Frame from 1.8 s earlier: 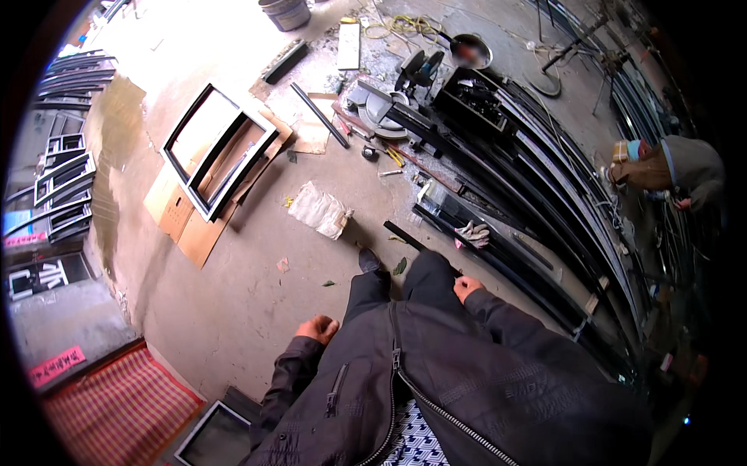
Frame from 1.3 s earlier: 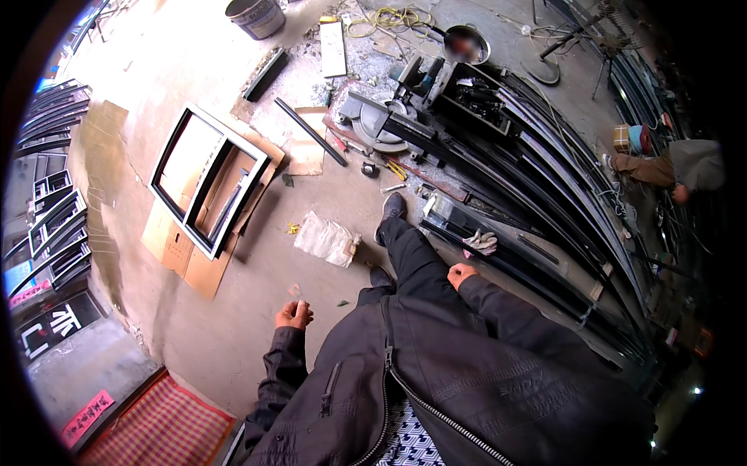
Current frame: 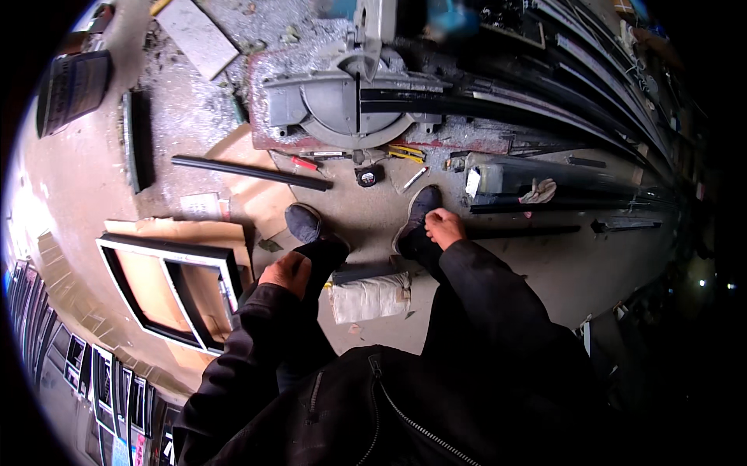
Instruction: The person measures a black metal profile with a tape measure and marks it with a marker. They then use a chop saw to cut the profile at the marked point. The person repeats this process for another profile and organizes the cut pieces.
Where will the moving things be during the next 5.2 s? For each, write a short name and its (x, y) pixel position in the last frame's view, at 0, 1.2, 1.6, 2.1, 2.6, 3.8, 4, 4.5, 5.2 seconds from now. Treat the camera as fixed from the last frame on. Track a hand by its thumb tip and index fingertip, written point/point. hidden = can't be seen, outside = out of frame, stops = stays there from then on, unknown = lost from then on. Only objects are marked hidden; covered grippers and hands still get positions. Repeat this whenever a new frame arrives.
short black metal profile: (251, 171) (251, 171) (251, 171) (251, 171) (251, 171) (251, 171) (244, 165) (242, 165) (234, 161)
left hand: (310, 264)/(305, 265) (352, 221)/(348, 204) (357, 214)/(349, 195) (355, 213)/(347, 194) (334, 206)/(329, 193) (332, 193)/(327, 194) (309, 173)/(305, 179) (308, 172)/(304, 181) (263, 158)/(274, 157)
right hand: (426, 216)/(425, 219) (384, 165)/(390, 167) (374, 175)/(376, 177) (368, 186)/(370, 182) (467, 249)/(476, 240) (511, 255)/(511, 249) (515, 254)/(515, 248) (516, 253)/(516, 250) (497, 260)/(500, 261)

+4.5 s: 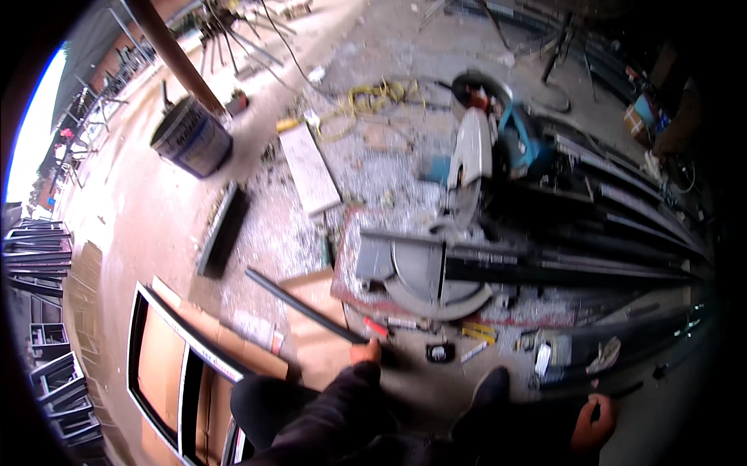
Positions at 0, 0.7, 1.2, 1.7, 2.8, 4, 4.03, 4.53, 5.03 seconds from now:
short black metal profile: (309, 311) (308, 302) (347, 356) (381, 431) (426, 407) (425, 392) (429, 391) (431, 389) (410, 395)
left hand: (375, 340)/(366, 349) (339, 302)/(350, 306) (368, 366)/(378, 371) (397, 401)/(428, 397) (435, 405)/(415, 379) (429, 405)/(421, 388) (431, 405)/(423, 388) (433, 404)/(428, 385) (426, 402)/(425, 385)
right hand: (596, 401)/(595, 399) (585, 401)/(587, 402) (437, 434)/(445, 415) (413, 453)/(417, 442) (426, 433)/(441, 409) (425, 446)/(445, 417) (428, 447)/(450, 418) (439, 446)/(456, 419) (428, 448)/(448, 425)

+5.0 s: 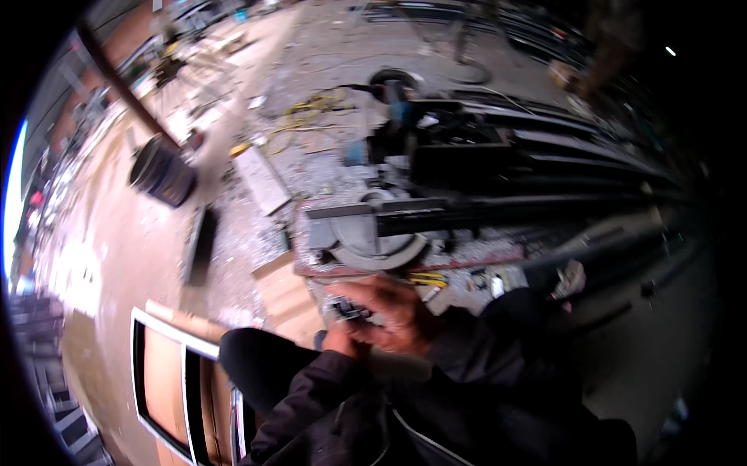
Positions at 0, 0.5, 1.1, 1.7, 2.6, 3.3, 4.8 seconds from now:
short black metal profile: (347, 312) (361, 310) hidden hidden (321, 312) (318, 312) (325, 314)
right hand: (346, 325)/(340, 286) (365, 313)/(365, 300) (497, 436)/(586, 428) (518, 420)/(576, 404) (378, 333)/(386, 327) stops

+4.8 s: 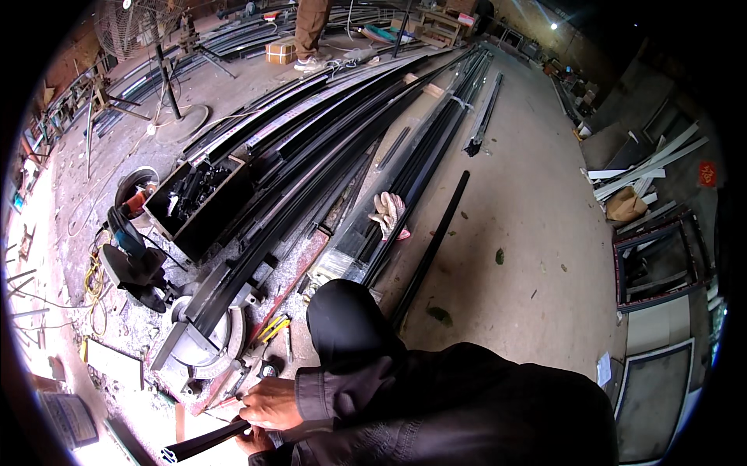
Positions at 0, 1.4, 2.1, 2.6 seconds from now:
right hand: (257, 423)/(260, 414) (259, 425)/(261, 414) (265, 421)/(262, 413) (269, 413)/(259, 404)

